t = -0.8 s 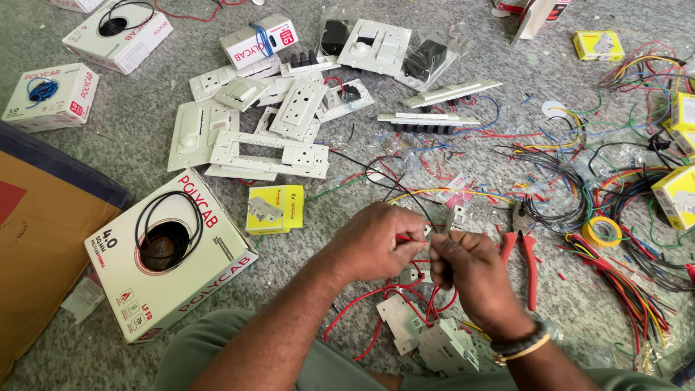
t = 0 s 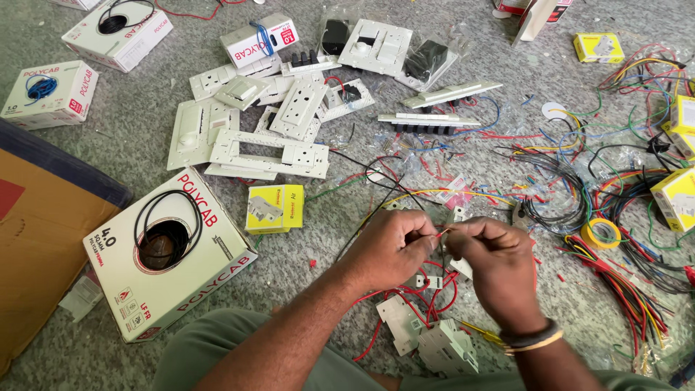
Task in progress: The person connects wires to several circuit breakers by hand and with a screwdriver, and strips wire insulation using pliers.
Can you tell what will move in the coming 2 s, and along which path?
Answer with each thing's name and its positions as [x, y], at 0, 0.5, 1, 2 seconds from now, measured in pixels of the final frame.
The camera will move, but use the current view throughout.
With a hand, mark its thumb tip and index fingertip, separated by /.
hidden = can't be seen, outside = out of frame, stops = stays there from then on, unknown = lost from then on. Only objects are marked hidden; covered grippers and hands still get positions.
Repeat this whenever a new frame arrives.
red wire: [433, 236] [435, 239] [419, 226] [392, 258]
grey-white circuit breaker: [458, 217] [458, 217] [458, 217] [399, 214]
left hand: [433, 241]/[429, 245] [437, 245]/[428, 250] [423, 228]/[417, 232] [387, 197]/[396, 199]
right hand: [457, 239]/[450, 236] [457, 236]/[449, 238] [466, 225]/[479, 211] [496, 333]/[499, 312]

